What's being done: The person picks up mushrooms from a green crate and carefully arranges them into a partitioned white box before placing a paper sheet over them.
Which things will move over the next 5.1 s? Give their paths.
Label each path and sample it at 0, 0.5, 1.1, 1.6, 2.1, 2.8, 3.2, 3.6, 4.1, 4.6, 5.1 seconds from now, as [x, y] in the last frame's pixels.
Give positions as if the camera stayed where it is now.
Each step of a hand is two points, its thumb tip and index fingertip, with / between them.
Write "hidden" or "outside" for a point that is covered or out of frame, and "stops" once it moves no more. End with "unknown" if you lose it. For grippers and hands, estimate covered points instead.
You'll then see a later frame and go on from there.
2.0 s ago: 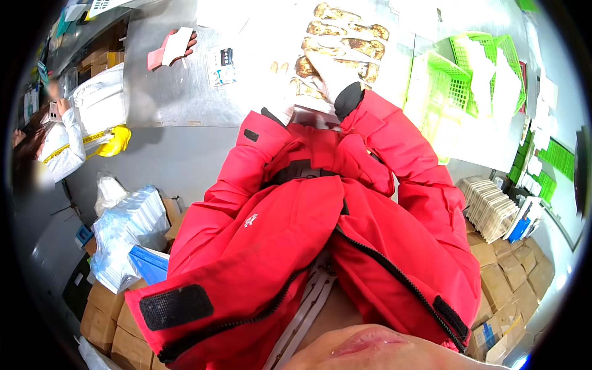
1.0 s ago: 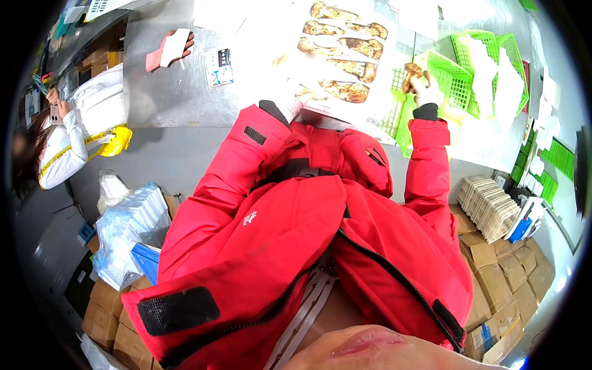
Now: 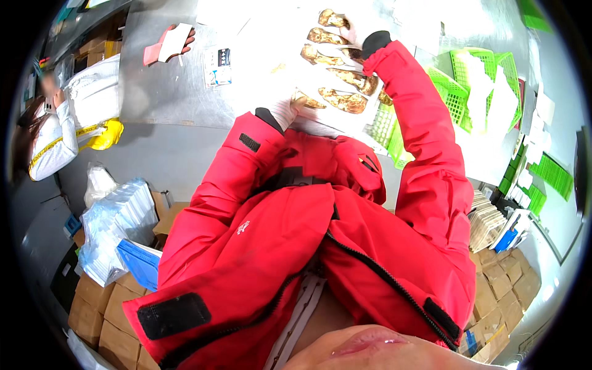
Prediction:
large-capped brown mushroom: [386, 96] [386, 96] [386, 96] [386, 96] [386, 96] hidden hidden hidden [381, 90] [377, 34] [330, 17]
slender brown mushroom: [334, 19] [346, 12] [314, 76] [321, 79] [318, 88] [318, 80] stops
left hand: [300, 99]/[298, 75] [297, 90]/[294, 72] [298, 86]/[296, 64] [306, 76]/[311, 66] [305, 77]/[308, 69] [302, 74]/[311, 65] [304, 72]/[306, 69] [319, 95]/[330, 76] [324, 98]/[328, 69] [322, 45]/[316, 23] [321, 50]/[316, 29]
right hand: [341, 28]/[347, 20] [346, 28]/[351, 18] [319, 81]/[323, 70] [343, 90]/[341, 84] [343, 97]/[338, 95] [343, 93]/[339, 90] [344, 78]/[344, 68] [350, 73]/[348, 60] [379, 95]/[387, 76] [375, 52]/[392, 23] [334, 18]/[336, 18]

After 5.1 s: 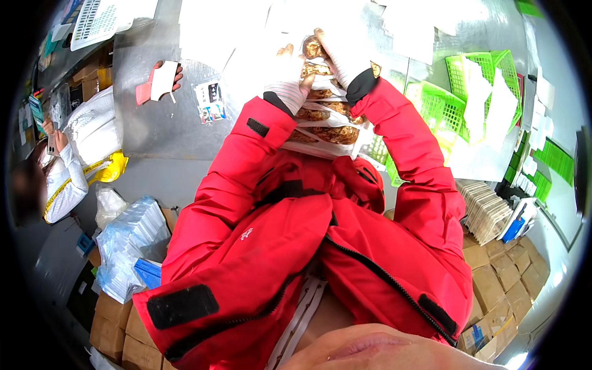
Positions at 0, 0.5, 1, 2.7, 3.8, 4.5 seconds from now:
white paper liner sheet: [326, 100] [326, 100] [326, 100] [326, 100] [326, 100] [335, 83]
pair of stained translucent gloves: hidden hidden hidden [347, 102] [468, 100] [431, 93]
left hand: [311, 77]/[304, 56] [310, 76]/[303, 57] [325, 71]/[320, 42] [340, 76]/[351, 76] [323, 165]/[326, 148] [362, 125]/[368, 98]
right hand: [321, 45]/[324, 43] [322, 46]/[313, 35] [334, 42]/[329, 31] [374, 107]/[342, 81] [466, 109]/[474, 109] [359, 115]/[361, 113]

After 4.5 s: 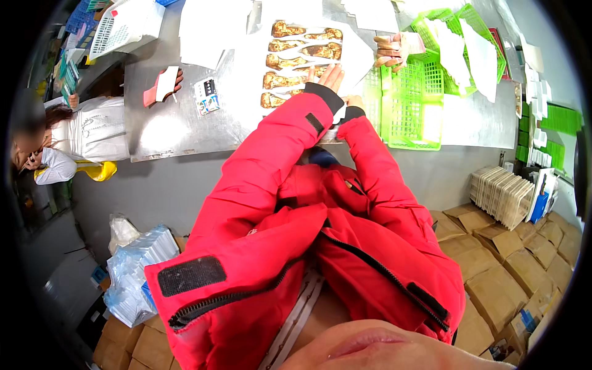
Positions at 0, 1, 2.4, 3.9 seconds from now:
white paper liner sheet: [310, 67] [304, 72] [307, 72] [288, 75]
left hand: [344, 99]/[341, 71] [259, 104]/[260, 109] [302, 67]/[282, 53] [255, 99]/[237, 85]
right hand: [343, 98]/[346, 97] [301, 65]/[306, 43] [307, 43]/[313, 40] [322, 69]/[312, 67]

